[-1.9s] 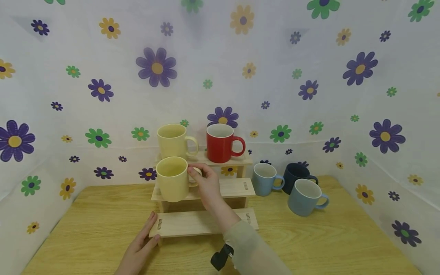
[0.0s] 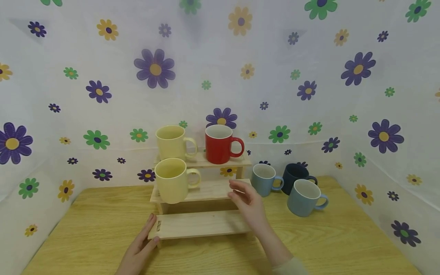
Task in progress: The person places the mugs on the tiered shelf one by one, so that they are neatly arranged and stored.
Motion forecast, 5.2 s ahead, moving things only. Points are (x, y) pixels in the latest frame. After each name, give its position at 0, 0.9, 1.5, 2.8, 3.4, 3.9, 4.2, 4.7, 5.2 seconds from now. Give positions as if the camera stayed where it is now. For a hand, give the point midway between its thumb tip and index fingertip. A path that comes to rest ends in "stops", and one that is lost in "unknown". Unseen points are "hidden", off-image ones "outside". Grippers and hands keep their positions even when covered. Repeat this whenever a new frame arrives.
right hand: (231, 186) (274, 185) (301, 184) (321, 189) (314, 197) (312, 197) (309, 197) (310, 199) (315, 198)

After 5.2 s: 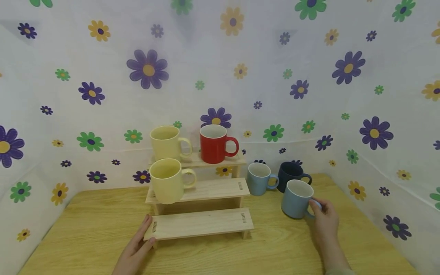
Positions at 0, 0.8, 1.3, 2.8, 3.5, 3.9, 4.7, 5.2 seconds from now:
light blue mug: (297, 199) (283, 193) (265, 183) (219, 178) stops
right hand: (309, 196) (299, 187) (283, 177) (237, 168) (237, 168) (236, 168) (270, 172) (291, 173)

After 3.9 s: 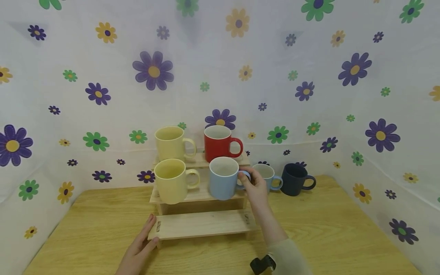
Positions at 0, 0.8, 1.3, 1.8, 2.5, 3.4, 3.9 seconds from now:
right hand: (240, 169) (274, 173) (295, 175) (308, 173) (309, 171) (306, 180) (304, 183)

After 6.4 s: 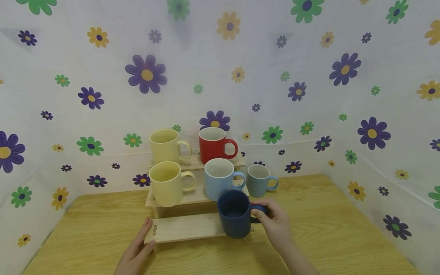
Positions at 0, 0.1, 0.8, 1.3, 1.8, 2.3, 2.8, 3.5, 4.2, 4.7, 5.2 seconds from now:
dark navy mug: (234, 214) (228, 215) (191, 222) (175, 223) (168, 223) stops
right hand: (252, 206) (245, 206) (209, 212) (194, 212) (187, 212) (185, 213) (184, 211) (185, 210) (209, 211) (245, 194) (263, 182)

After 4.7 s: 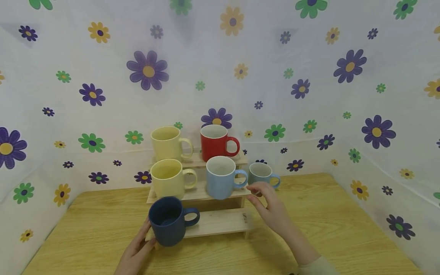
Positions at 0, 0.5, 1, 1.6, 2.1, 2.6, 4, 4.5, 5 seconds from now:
light blue mug: (259, 175) (259, 175) (259, 175) (259, 175) (259, 175) (259, 180) (260, 184) (261, 188) (261, 192)
right hand: (248, 192) (265, 180) (269, 171) (272, 169) (270, 171) (269, 175) (269, 184) (270, 187) (274, 188)

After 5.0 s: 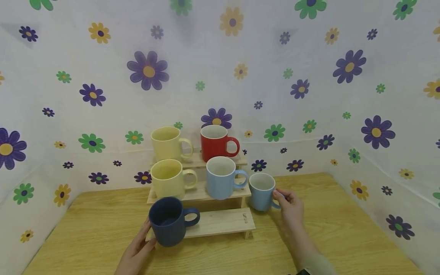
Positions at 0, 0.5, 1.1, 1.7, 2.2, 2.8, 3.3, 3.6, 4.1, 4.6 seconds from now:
light blue mug: (261, 192) (267, 193) (264, 198) (238, 205) (226, 212) (223, 216) stops
right hand: (274, 188) (282, 190) (283, 197) (258, 200) (246, 205) (243, 207) (241, 207) (247, 203) (258, 201) (256, 204)

